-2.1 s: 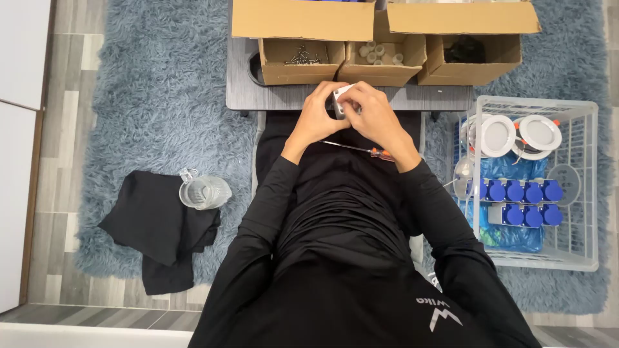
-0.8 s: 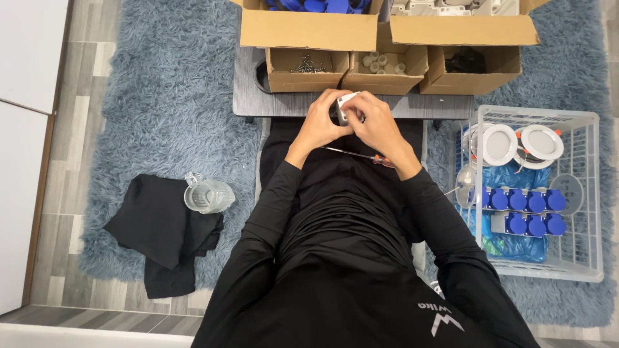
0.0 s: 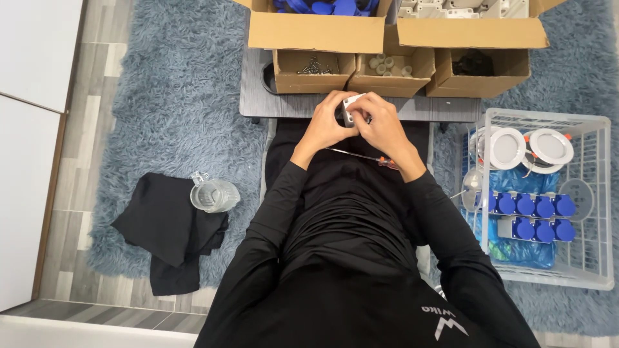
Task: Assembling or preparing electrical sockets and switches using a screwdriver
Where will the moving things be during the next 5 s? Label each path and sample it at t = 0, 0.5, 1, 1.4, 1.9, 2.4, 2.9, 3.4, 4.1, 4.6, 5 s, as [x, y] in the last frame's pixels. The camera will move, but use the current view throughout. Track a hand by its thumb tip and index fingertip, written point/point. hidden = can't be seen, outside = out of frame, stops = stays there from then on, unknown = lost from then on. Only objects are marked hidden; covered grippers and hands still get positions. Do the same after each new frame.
right hand: [355, 112]/[349, 110] [368, 108]/[365, 103] [368, 102]/[365, 100] [370, 103]/[367, 101] [374, 114]/[369, 112] [375, 113]/[372, 109] [373, 115]/[372, 113] [372, 115]/[371, 111] [373, 112]/[372, 111] [372, 111]/[372, 108] [376, 108]/[374, 106]

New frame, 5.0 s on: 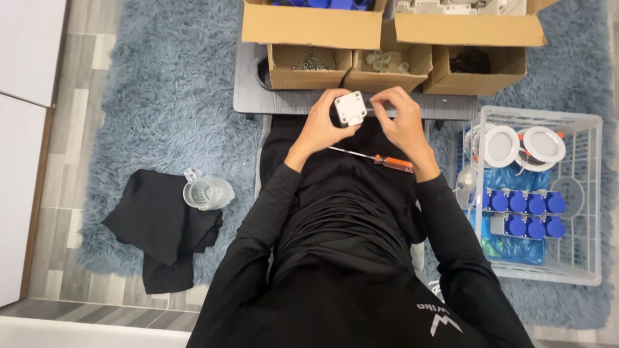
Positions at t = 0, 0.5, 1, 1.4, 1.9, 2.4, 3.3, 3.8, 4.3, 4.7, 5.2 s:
white socket housing: [350, 108] [341, 130] [350, 132] [343, 132] [344, 133] [345, 132] [345, 130] outside hidden hidden hidden
left hand: [358, 130]/[351, 93] [333, 117]/[344, 114] [354, 153]/[348, 118] [335, 131]/[341, 114] [336, 135]/[335, 108] [335, 134]/[338, 112] [345, 148]/[338, 117] [354, 171]/[358, 156] [273, 279]/[288, 263] [273, 259]/[274, 256] [319, 201]/[319, 191]
right hand: [375, 103]/[372, 101] [377, 102]/[375, 101] [359, 131]/[356, 115] [347, 147]/[346, 116] [349, 148]/[352, 110] [350, 146]/[349, 116] [353, 139]/[352, 107] outside unknown

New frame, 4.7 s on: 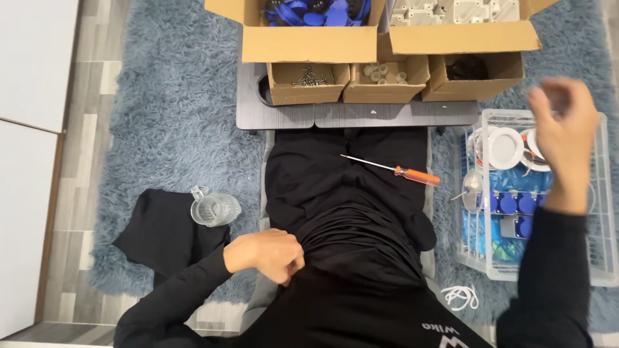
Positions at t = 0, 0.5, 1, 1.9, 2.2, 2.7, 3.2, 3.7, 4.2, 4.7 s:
white socket with blue lid: [517, 227] [517, 227] [517, 227] [545, 224] [574, 214] [387, 138] [339, 102] [343, 111] [344, 114] [346, 115]
left hand: [281, 277]/[282, 273] [324, 217]/[323, 207] [374, 175]/[375, 161] [380, 170]/[376, 162] [376, 169]/[373, 159] [382, 151]/[382, 121] [335, 109]/[334, 94] [338, 109]/[346, 97] [349, 108]/[340, 103] [342, 111]/[349, 102]
right hand: [532, 93]/[546, 86] [543, 229]/[568, 229] [548, 240]/[558, 232] [530, 222]/[562, 218] [562, 217]/[600, 215] [386, 154]/[404, 130] [384, 122]/[392, 104] [378, 128]/[386, 109] [353, 132]/[364, 101] [346, 127]/[362, 100]

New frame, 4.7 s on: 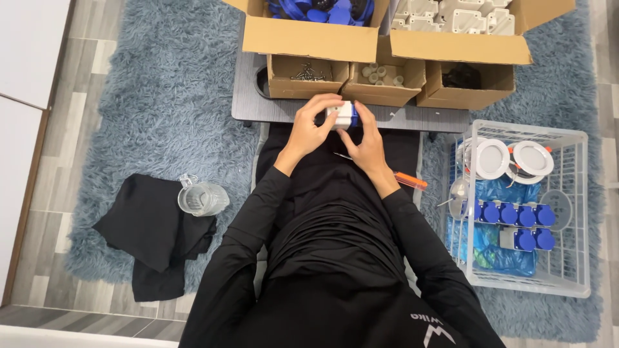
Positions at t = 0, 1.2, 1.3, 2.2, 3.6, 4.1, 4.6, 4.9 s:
orange-handled screwdriver: [395, 176] [395, 176] [395, 176] [395, 176] [412, 157] [408, 143] stops
small white plastic cap nut: [333, 112] [331, 113] [331, 111] [378, 68] hidden hidden hidden hidden
left hand: [337, 112]/[344, 103] [343, 115]/[349, 99] [335, 116]/[345, 101] [382, 78]/[370, 78] [349, 126]/[345, 110] stops
right hand: [338, 129]/[357, 102] [337, 128]/[355, 103] [337, 129]/[356, 103] [338, 131]/[355, 104] [446, 159]/[441, 155] [446, 145]/[440, 140] [444, 141]/[439, 137] [441, 137]/[432, 135]

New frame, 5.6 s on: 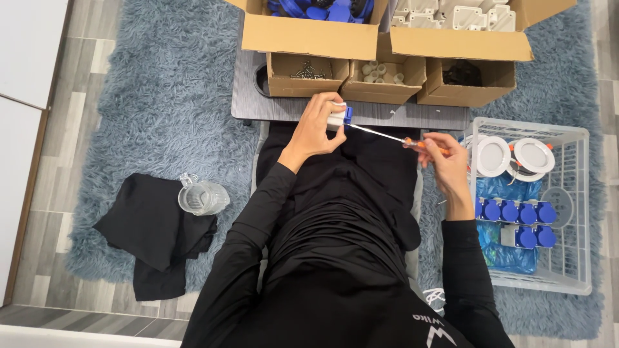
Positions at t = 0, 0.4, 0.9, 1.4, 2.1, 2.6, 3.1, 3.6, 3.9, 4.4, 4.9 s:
orange-handled screwdriver: [402, 141] [401, 141] [401, 140] [402, 140] [410, 137] [410, 136] [422, 131] [418, 124] [415, 130] [408, 135] [406, 135]
small metal screw: hidden hidden hidden hidden [354, 119] [354, 116] [308, 65] hidden hidden hidden hidden
left hand: [343, 128]/[344, 110] [342, 127]/[343, 111] [341, 126]/[342, 110] [343, 125]/[341, 109] [349, 121]/[343, 106] [353, 115]/[356, 112] [308, 70]/[307, 62] [346, 128]/[343, 96] [342, 127]/[350, 102] [341, 128]/[351, 117] [351, 125]/[348, 119]
right hand: [428, 140]/[426, 133] [430, 136]/[423, 133] [430, 134]/[421, 133] [426, 136]/[421, 135] [431, 141]/[432, 133] [433, 141]/[433, 133] [445, 141]/[446, 133] [448, 138]/[449, 125] [455, 135]/[449, 129] [447, 135]/[441, 131] [445, 135]/[439, 131]

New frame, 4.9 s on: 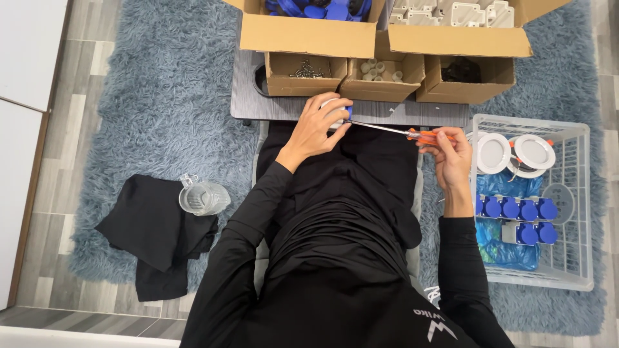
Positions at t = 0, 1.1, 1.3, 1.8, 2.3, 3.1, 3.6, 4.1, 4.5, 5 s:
right hand: [445, 133]/[439, 129] [444, 135]/[438, 130] [443, 135]/[439, 130] [441, 137]/[437, 132] [439, 131]/[427, 144] [422, 146]/[423, 137] [437, 134]/[423, 130] [429, 137]/[425, 130] [425, 140]/[425, 131] [423, 143]/[422, 137]

